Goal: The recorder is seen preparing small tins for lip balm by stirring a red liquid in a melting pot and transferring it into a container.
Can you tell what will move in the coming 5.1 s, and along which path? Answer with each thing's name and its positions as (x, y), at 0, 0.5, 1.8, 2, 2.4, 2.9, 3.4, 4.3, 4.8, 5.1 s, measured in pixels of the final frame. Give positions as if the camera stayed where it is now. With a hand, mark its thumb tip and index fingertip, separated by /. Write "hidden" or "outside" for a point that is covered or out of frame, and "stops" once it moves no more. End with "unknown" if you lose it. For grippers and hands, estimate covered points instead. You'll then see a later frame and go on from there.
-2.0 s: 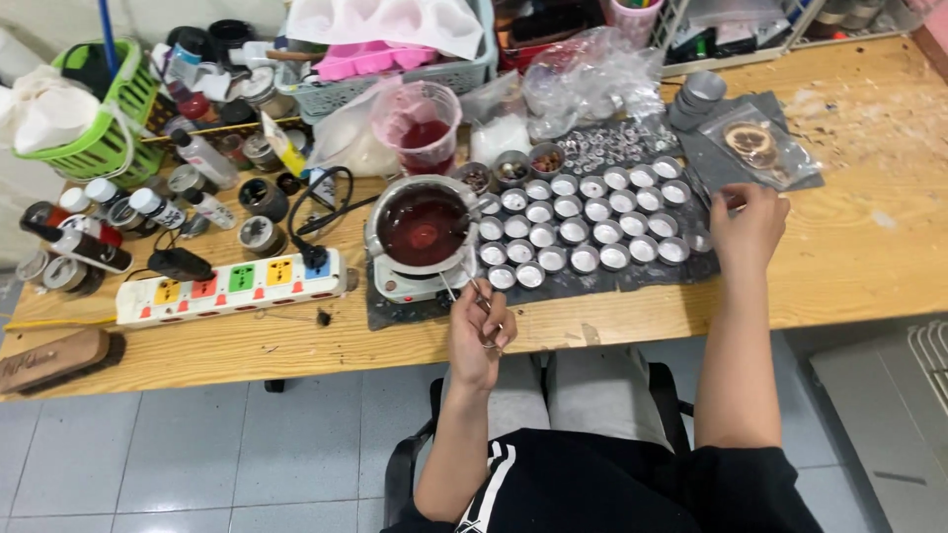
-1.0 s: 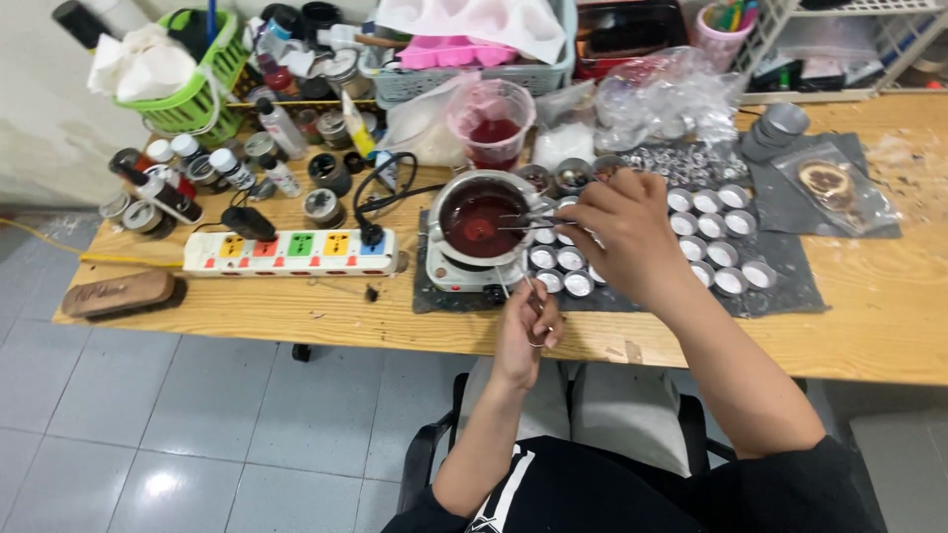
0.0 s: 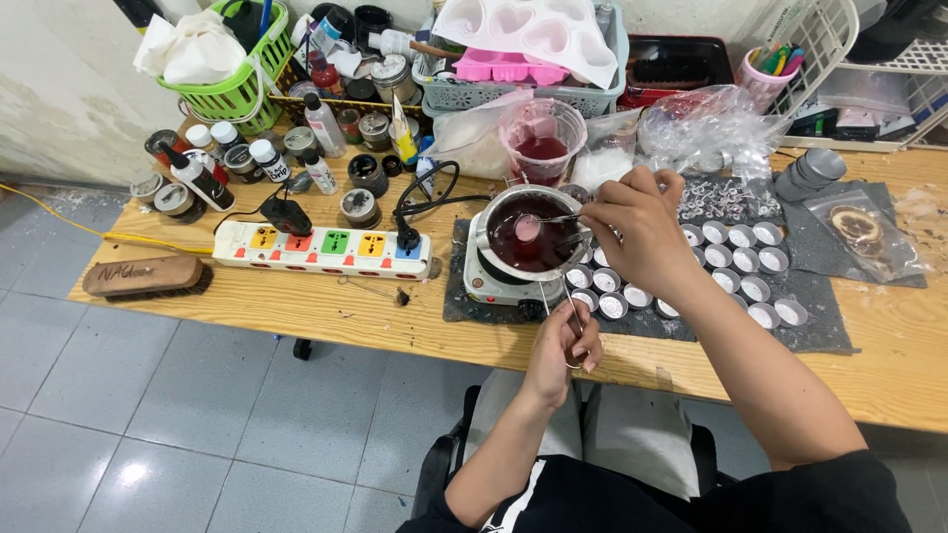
metal tweezers: (563, 219) (557, 243) (589, 259) (588, 264) (593, 267) (594, 261) (590, 260) (603, 267) (697, 242) (826, 243)
small round aluminium tin: (527, 228) (537, 230) (556, 255) (553, 257) (555, 254) (557, 248) (552, 244) (558, 251) (644, 226) (786, 236)
left hand: (563, 303)/(583, 322) (562, 301)/(583, 320) (477, 306)/(503, 306) (473, 306)/(500, 304) (473, 309)/(497, 308) (472, 311)/(498, 308) (469, 310)/(496, 307) (468, 309)/(495, 305) (467, 308)/(492, 306) (460, 306)/(486, 304)
right hand: (585, 224)/(584, 219) (566, 244)/(564, 238) (610, 267)/(615, 272) (612, 277)/(610, 277) (609, 281)/(613, 276) (613, 281)/(618, 273) (609, 276)/(611, 269) (614, 281)/(616, 273) (708, 253)/(713, 251) (837, 249)/(843, 252)

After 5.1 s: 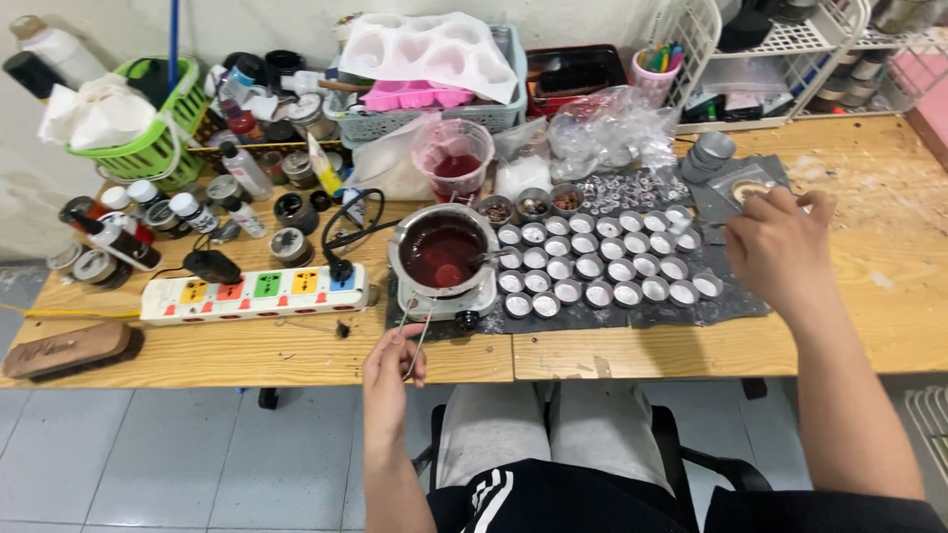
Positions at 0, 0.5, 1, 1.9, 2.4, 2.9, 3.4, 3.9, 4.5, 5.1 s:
metal tweezers: (711, 227) (712, 235) (713, 243) (700, 266) stops
metal spoon: (487, 258) (487, 258) (487, 258) (487, 258) (465, 234) (493, 254) (456, 254) (464, 253) stops
small round aluminium tin: (680, 225) (702, 259) (689, 263) stops
left hand: (396, 335)/(423, 329) (396, 337)/(422, 330) (397, 336)/(421, 329) (403, 341)/(428, 330) (403, 341)/(425, 331) (399, 340)/(422, 329) (372, 329)/(387, 316) (366, 325)/(376, 312) stops
right hand: (727, 230)/(732, 232) (731, 241)/(728, 249) (720, 251)/(730, 256) (540, 252)/(536, 224) (491, 238)/(485, 231) (504, 229)/(496, 238) (490, 257)/(483, 252) (484, 263)/(481, 258) (478, 273)/(476, 264) (480, 277)/(478, 267)

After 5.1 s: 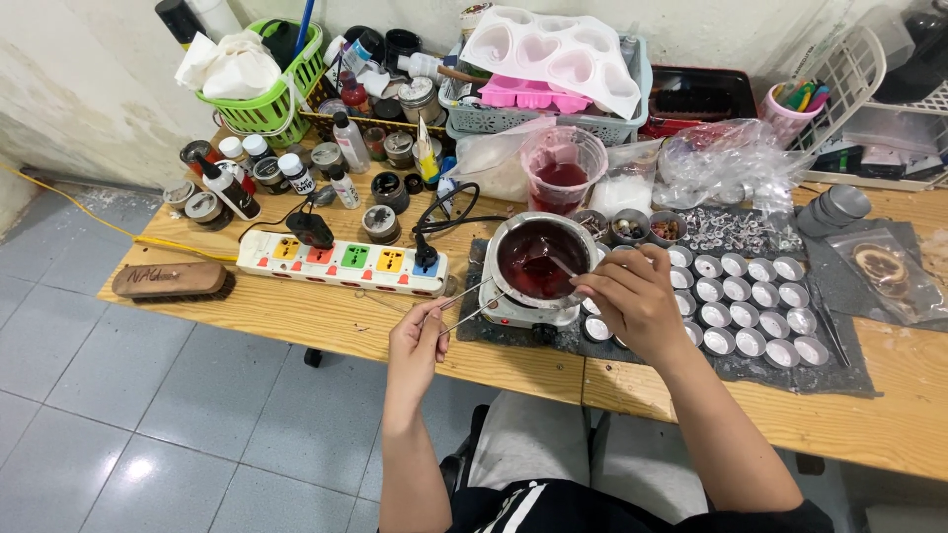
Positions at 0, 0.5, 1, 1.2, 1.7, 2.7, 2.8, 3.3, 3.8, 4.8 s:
metal spoon: (560, 268) (569, 245) (569, 247) (576, 264) (573, 256) (567, 266) (563, 262) (568, 258) stops
right hand: (576, 289)/(576, 279) (589, 268)/(587, 263) (593, 255)/(591, 252) (593, 255)/(586, 257) (618, 250)/(609, 251) (609, 248)/(596, 249) (610, 247)/(596, 247) (604, 269)/(602, 266) stops

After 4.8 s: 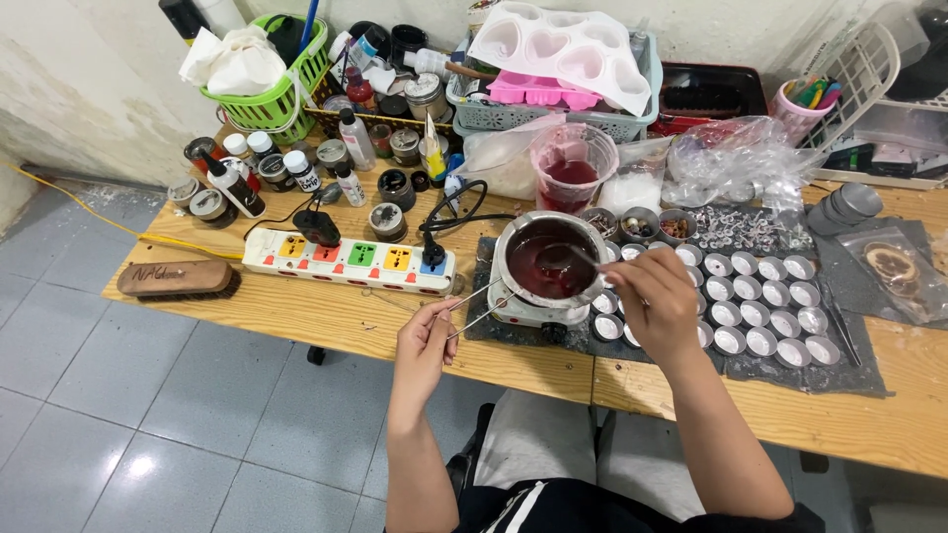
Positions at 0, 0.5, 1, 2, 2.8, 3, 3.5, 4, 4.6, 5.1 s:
right hand: (613, 266)/(613, 263) (619, 260)/(622, 257) (599, 271)/(599, 264) (588, 251)/(586, 245) (590, 253)/(590, 251) (592, 246)/(597, 244) (589, 258)/(595, 255) (603, 255)/(606, 252) (600, 257)/(597, 259) (628, 243)/(615, 246)

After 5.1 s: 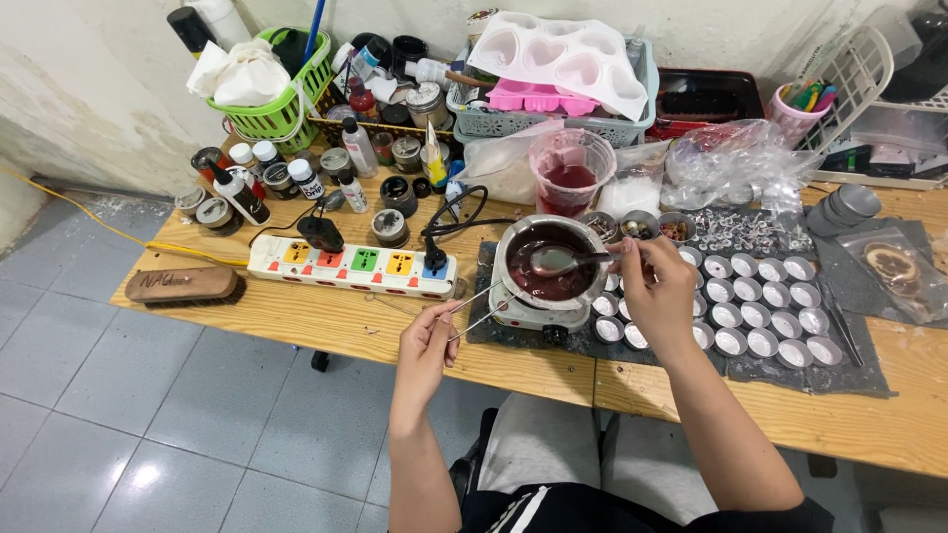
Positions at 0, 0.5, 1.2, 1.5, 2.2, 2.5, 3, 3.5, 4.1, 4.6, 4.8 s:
metal spoon: (581, 261) (572, 272) (574, 265) (590, 253) (576, 280) (573, 277) (566, 277) (568, 286) (584, 276) (605, 274) (605, 274)
right hand: (625, 242)/(613, 246) (610, 249)/(593, 253) (623, 245)/(605, 248) (637, 242)/(620, 245) (614, 260)/(597, 267) (624, 261)/(605, 268) (599, 301)/(596, 291) (603, 326)/(604, 311) (609, 283)/(606, 275) (654, 298)/(656, 279) (757, 305)/(763, 296)

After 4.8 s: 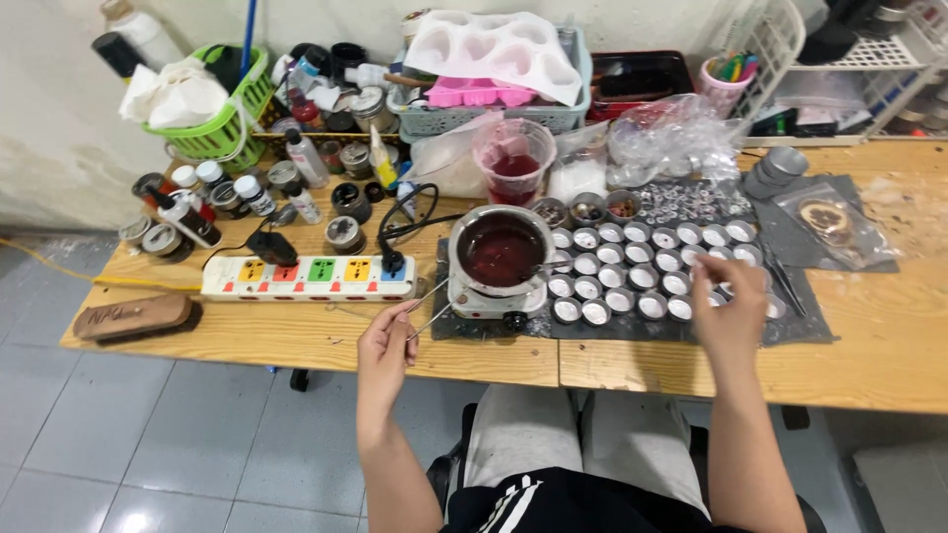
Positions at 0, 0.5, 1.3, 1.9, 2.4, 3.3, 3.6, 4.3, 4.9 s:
metal tweezers: (787, 286) (769, 265) (717, 287) (516, 326) (581, 314) (723, 186) (739, 179) (790, 266) (791, 276)
metal spoon: (550, 265) (550, 265) (550, 265) (550, 265) (550, 265) (550, 265) (550, 265) (550, 265) (551, 245)
left hand: (406, 317)/(418, 302) (396, 309)/(410, 297) (401, 308)/(415, 296) (409, 307)/(423, 295) (407, 312)/(420, 295) (486, 344)/(508, 334) (501, 344)/(525, 343) (469, 334)/(500, 335) (488, 344)/(492, 334)
right hand: (695, 268)/(698, 259) (782, 282)/(791, 281) (710, 291)/(707, 276) (540, 348)/(519, 332) (600, 318)/(600, 315) (718, 190)/(724, 190) (742, 187)/(749, 187) (763, 254)/(771, 255) (566, 237)/(564, 230)

